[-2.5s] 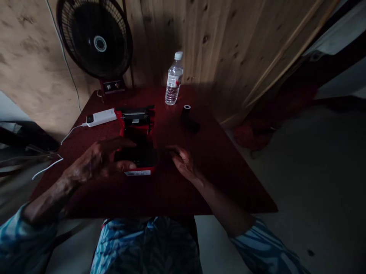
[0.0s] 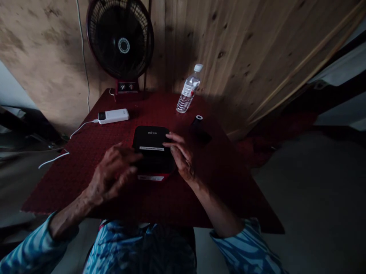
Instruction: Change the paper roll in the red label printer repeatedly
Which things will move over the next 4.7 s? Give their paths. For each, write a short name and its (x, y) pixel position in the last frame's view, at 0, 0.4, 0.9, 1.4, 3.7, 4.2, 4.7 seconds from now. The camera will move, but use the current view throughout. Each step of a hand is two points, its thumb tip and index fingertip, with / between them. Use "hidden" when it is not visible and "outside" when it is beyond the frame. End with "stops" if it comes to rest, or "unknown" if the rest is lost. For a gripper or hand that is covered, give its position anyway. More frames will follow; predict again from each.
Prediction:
left hand: (133, 165)/(142, 154) (136, 143)/(137, 131) (132, 144)/(137, 132) (135, 156)/(138, 131) unknown
right hand: (173, 146)/(162, 147) (172, 147)/(169, 135) (178, 144)/(174, 135) (171, 145)/(169, 140) (170, 143)/(167, 139) (204, 120)/(208, 112) (194, 119)/(192, 115)

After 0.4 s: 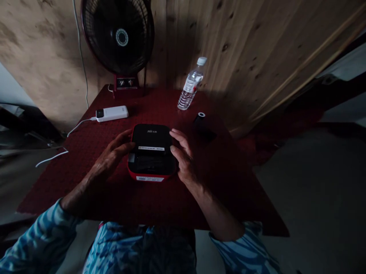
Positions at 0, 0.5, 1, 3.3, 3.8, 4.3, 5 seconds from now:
dark paper roll with white core: (200, 120) (200, 120) (200, 120) (200, 120) (200, 120) (200, 118) (202, 179)
left hand: (135, 143)/(136, 130) (131, 144)/(136, 131) (134, 157)/(137, 130) unknown
right hand: (173, 147)/(170, 134) (179, 144)/(175, 134) (172, 145)/(169, 139) (170, 143)/(167, 138) (207, 118)/(211, 109) (196, 116)/(194, 113) (216, 186)/(207, 166)

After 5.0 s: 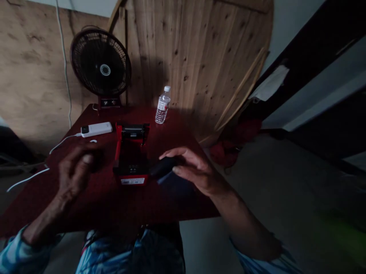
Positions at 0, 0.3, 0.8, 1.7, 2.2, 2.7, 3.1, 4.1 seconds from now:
dark paper roll with white core: (165, 166) (133, 181) (113, 158) (115, 159) (131, 151) (128, 148) hidden hidden
left hand: (91, 153)/(101, 148) (129, 191)/(138, 170) (116, 161)/(118, 151) (114, 166)/(117, 157) (130, 155)/(136, 146) (134, 152)/(137, 156) (132, 165)/(132, 154) (128, 176)/(134, 173)
right hand: (173, 169)/(168, 158) (140, 188)/(133, 169) (153, 189)/(145, 193) (139, 201)/(134, 214) (158, 207)/(150, 211) (165, 201)/(160, 204) (170, 191)/(164, 192) (157, 135)/(156, 131)

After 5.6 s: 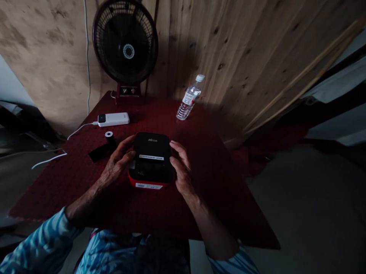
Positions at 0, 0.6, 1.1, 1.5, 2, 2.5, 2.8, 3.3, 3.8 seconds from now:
dark paper roll with white core: hidden hidden hidden hidden hidden (161, 151) (199, 128) (186, 128) (184, 128)
left hand: (136, 151)/(135, 136) (135, 163)/(137, 138) (135, 161)/(133, 137) (135, 163)/(136, 140) stops
right hand: (172, 157)/(171, 145) (175, 156)/(173, 148) (183, 153)/(181, 145) (150, 153)/(144, 153) (152, 156)/(148, 155) (165, 153)/(160, 146) (197, 132)/(196, 126) (186, 131)/(182, 127) (183, 132)/(179, 126)

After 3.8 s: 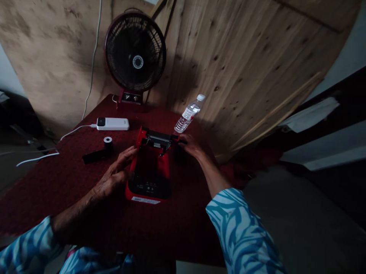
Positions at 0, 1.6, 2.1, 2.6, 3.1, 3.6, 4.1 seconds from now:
dark paper roll with white core: (108, 145) (99, 141) (147, 159) hidden hidden hidden hidden
left hand: (131, 175)/(137, 151) (106, 148)/(108, 141) (147, 163)/(154, 159) (157, 161)/(155, 164) (147, 180)/(148, 179) (135, 196)/(146, 191) (135, 198)/(149, 191)
right hand: (179, 144)/(177, 138) (200, 165)/(196, 161) (198, 164)/(194, 161) (197, 164)/(192, 161) (197, 164)/(193, 162) (206, 161)/(201, 156) (181, 146)/(163, 148)

